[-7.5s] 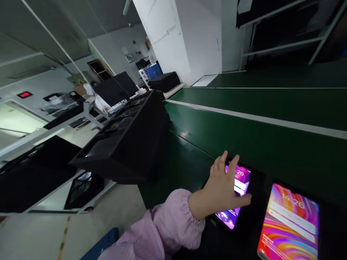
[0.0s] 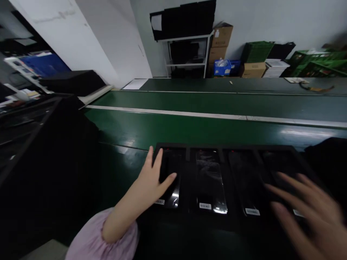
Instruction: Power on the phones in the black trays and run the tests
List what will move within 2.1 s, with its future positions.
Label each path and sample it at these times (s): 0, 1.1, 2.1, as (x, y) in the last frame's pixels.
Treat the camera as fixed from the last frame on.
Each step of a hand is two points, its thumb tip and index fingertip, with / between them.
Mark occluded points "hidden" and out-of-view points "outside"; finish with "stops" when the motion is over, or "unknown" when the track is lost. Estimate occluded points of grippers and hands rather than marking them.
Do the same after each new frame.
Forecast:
left hand: (172, 171)/(159, 149) (182, 164)/(168, 147) (182, 163)/(170, 149)
right hand: (256, 207)/(245, 187) (259, 180)/(259, 177) (292, 177)/(289, 181)

